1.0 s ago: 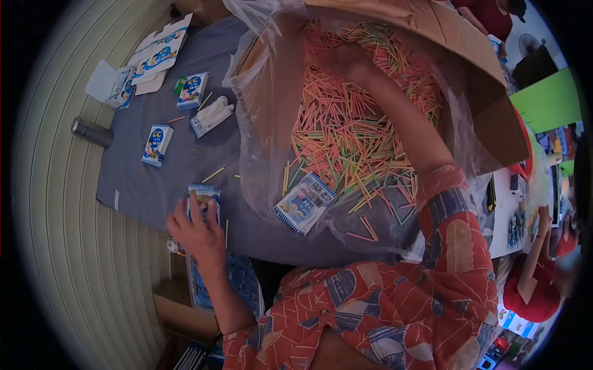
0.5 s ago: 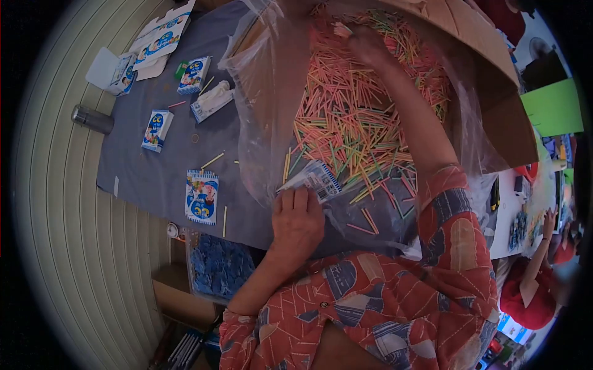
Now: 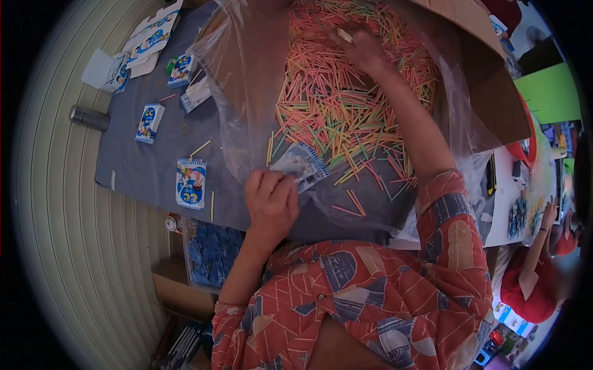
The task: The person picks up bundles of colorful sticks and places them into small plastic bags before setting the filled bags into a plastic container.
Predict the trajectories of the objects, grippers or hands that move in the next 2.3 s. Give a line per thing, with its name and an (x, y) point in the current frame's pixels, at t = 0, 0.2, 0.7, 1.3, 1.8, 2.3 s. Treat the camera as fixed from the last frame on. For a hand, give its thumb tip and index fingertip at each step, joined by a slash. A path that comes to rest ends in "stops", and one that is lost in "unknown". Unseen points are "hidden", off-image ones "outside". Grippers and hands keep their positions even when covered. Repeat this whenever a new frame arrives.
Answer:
small blue and white plastic bag: (298, 167) (297, 171) (310, 144) (335, 115) (331, 131) (239, 192)
bundle of colorful sticks: (347, 36) (360, 45) (331, 117) (355, 95) hidden hidden
left hand: (296, 185)/(295, 179) (292, 186)/(290, 180) (302, 160)/(297, 149) (333, 127)/(330, 117) (344, 138)/(340, 119) (247, 199)/(240, 185)
right hand: (329, 36)/(336, 30) (345, 33)/(324, 40) (315, 105)/(280, 119) (344, 91)/(312, 82) (354, 98)/(321, 52) (348, 64)/(343, 45)

